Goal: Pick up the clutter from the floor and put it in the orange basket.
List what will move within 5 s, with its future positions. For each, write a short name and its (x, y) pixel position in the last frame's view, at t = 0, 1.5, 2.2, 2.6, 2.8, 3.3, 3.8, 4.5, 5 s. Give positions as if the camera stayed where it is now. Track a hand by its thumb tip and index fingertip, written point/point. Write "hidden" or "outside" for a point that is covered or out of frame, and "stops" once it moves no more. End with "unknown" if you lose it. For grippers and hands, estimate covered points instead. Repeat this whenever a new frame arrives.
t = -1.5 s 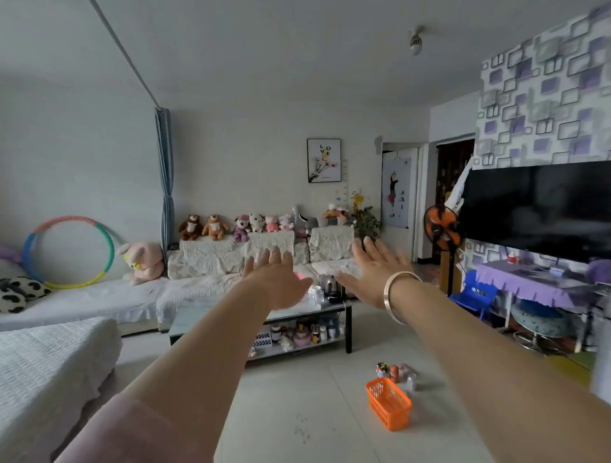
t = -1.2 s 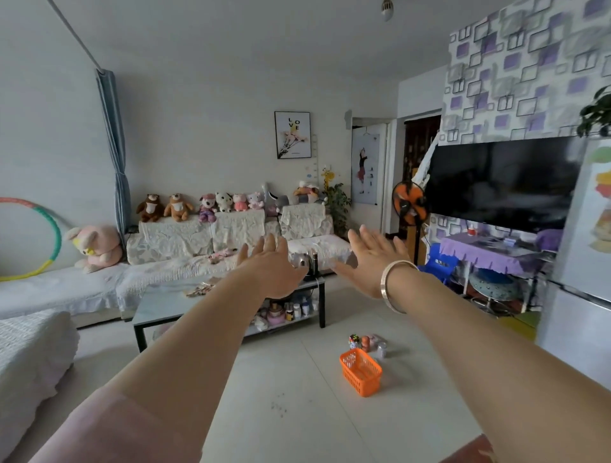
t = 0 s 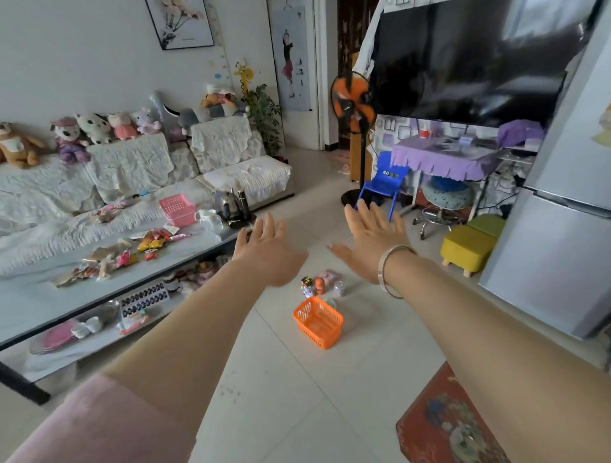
orange plastic basket: (319, 322) (319, 322) (319, 322) (319, 322) (319, 322) (319, 323) (325, 309) stops
clear round jar with pale lid: (338, 289) (338, 289) (338, 289) (338, 289) (338, 289) (338, 289) (336, 287) (325, 296) (333, 324)
left hand: (303, 248)/(281, 212) (330, 267)/(316, 259) (328, 271)/(313, 269) (326, 294)/(310, 296) (317, 308)/(301, 309) (303, 329)/(301, 332) (309, 310)/(308, 316) stops
right hand: (331, 237)/(349, 200) (335, 259)/(337, 246) (330, 265)/(327, 254) (330, 285)/(325, 275) (326, 293)/(320, 283) (336, 292)/(327, 283) (341, 289)/(331, 284) (331, 297)/(324, 288) (335, 317)/(327, 317)

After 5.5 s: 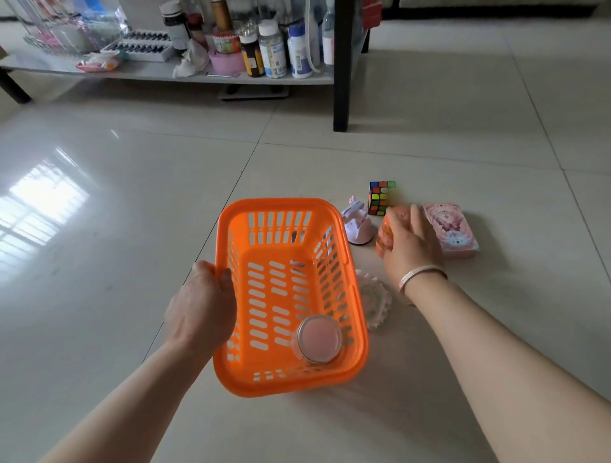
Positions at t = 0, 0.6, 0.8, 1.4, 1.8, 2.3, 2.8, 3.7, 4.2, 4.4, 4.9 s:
orange plastic basket: (287, 296) (289, 297) (289, 299) (257, 311) (197, 295) (244, 269) (324, 245) (331, 252) (289, 308) (273, 319) (287, 318)
orange egg-shaped toy bottle: (390, 229) (391, 243) (385, 208) (314, 291) (307, 279) (324, 262) stops
pink cartoon box: (452, 229) (452, 229) (452, 229) (452, 229) (452, 229) (452, 229) (445, 222) (409, 158) (293, 247) (280, 269) (274, 281)
left hand: (230, 258)/(222, 273) (236, 269)/(220, 272) (234, 269)/(220, 271) (212, 268)/(204, 276) (166, 244)/(162, 255) (196, 224)/(191, 238) (252, 220)/(245, 226) (266, 225)/(253, 229) (235, 257)/(224, 260) (217, 273)/(210, 278) (221, 274)/(219, 280)
right hand: (395, 246)/(390, 208) (406, 252)/(399, 222) (389, 228)/(402, 185) (293, 306)/(282, 271) (269, 309)/(253, 255) (316, 249)/(314, 214) (426, 238)/(436, 215) (407, 192)/(429, 154) (317, 256)/(299, 232) (293, 269)/(283, 251) (311, 264)/(300, 258)

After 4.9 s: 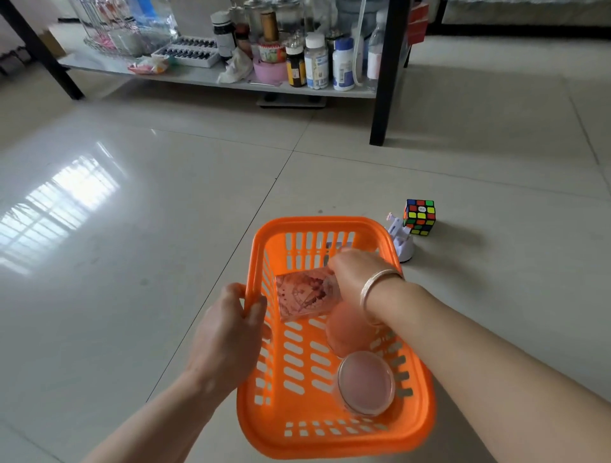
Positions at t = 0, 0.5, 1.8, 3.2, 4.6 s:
orange plastic basket: (331, 337) (318, 316) (317, 332) (323, 318) (334, 318)
pink cartoon box: (307, 293) (298, 285) stops
lilac suction phone holder: (400, 239) (388, 234) (310, 268) (252, 334) (252, 334)
Rubik's cube: (419, 217) (419, 217) (419, 217) (419, 217) (346, 223)
left hand: (265, 285)/(260, 289) (255, 279)/(249, 283) (249, 286)/(244, 294) (256, 281)/(252, 286) (268, 286)/(262, 289)
right hand: (348, 281)/(336, 273) (394, 221)/(382, 202) (312, 290)/(297, 270) (371, 231)/(357, 199) (350, 246)/(346, 189)

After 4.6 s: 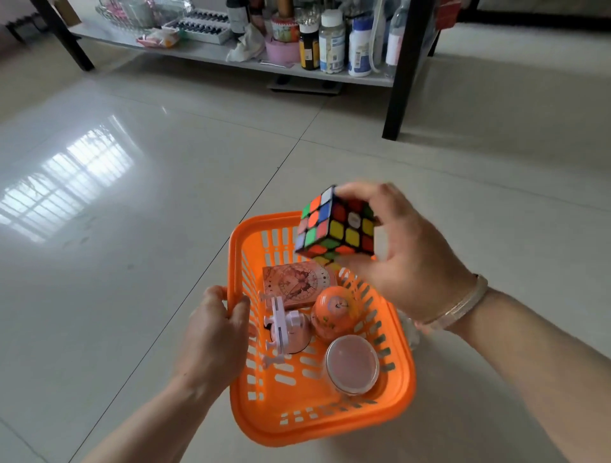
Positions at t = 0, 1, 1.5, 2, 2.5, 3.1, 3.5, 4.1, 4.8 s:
orange plastic basket: (317, 328) (266, 338) (254, 341) (242, 335) (257, 316) (254, 318) (258, 314) (262, 312) (277, 322)
Rubik's cube: (335, 227) (240, 379) stops
lilac square display frame: hidden (312, 280) (312, 280) (319, 259) (321, 220) (211, 276) (232, 281) (259, 288) (259, 288)
translucent frilly-edged case: (409, 330) (409, 330) (409, 330) (409, 330) (409, 330) (409, 330) (409, 330) (372, 318) (241, 277)
left hand: (247, 288)/(241, 290) (196, 296)/(194, 301) (188, 308)/(183, 310) (178, 305)/(174, 307) (192, 295)/(188, 298) (191, 295)/(188, 301) (196, 294)/(190, 298) (212, 321)/(201, 302) (228, 320)/(217, 300)
right hand: (336, 254)/(337, 187) (267, 367)/(221, 334) (365, 298)/(361, 250) (330, 284)/(330, 233) (326, 241)/(344, 187) (233, 291)/(235, 260) (252, 269)/(249, 263) (353, 329)/(358, 293) (253, 291)/(230, 255)

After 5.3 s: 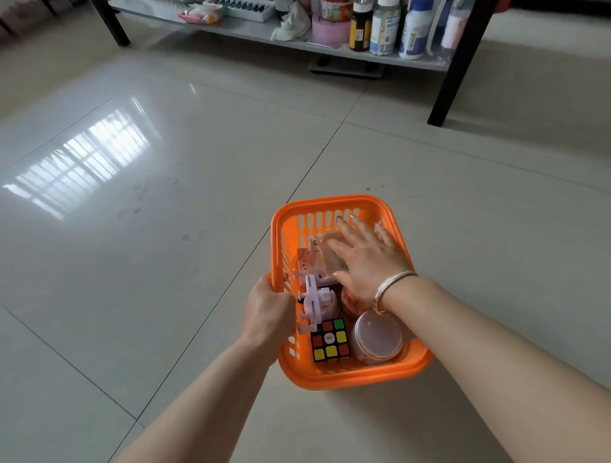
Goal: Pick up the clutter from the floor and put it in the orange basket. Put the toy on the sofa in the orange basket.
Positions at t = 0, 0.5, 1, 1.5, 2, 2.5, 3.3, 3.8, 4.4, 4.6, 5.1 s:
orange plastic basket: (346, 293) (419, 214) hidden hidden hidden hidden hidden hidden outside outside outside
left hand: (296, 292)/(292, 275) (327, 235)/(333, 202) unknown
right hand: (331, 265)/(324, 231) outside/(574, 97) unknown

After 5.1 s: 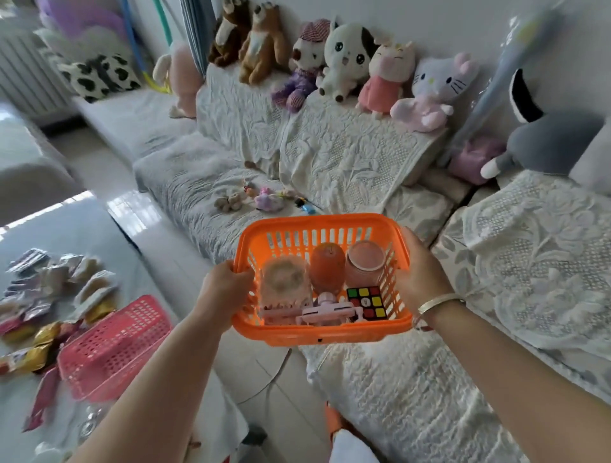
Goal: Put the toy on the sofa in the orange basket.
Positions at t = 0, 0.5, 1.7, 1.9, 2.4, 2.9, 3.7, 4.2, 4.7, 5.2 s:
orange plastic basket: (322, 280) (279, 196) (211, 172) (216, 182) (225, 196) (226, 199) (228, 197) (219, 201) (188, 193) (182, 199)
pink and lilac plush doll: (268, 201) (268, 201) (268, 201) (268, 201) (268, 201) (271, 200) (218, 184) (210, 197) (185, 187) (185, 187)
left hand: (248, 276)/(255, 279) (222, 208)/(230, 206) (183, 186)/(181, 185) (194, 198)/(194, 191) (216, 212)/(215, 206) (218, 215)/(216, 210) (221, 209)/(220, 207) (211, 218)/(209, 214) (189, 211)/(186, 207) (186, 215)/(182, 214)
right hand: (401, 263)/(391, 219) (334, 174)/(320, 145) (241, 157)/(236, 142) (240, 165)/(239, 155) (260, 198)/(262, 187) (263, 204)/(264, 203) (215, 194)/(214, 195) (215, 204)/(213, 209) (221, 188)/(217, 185) (225, 207)/(221, 200)

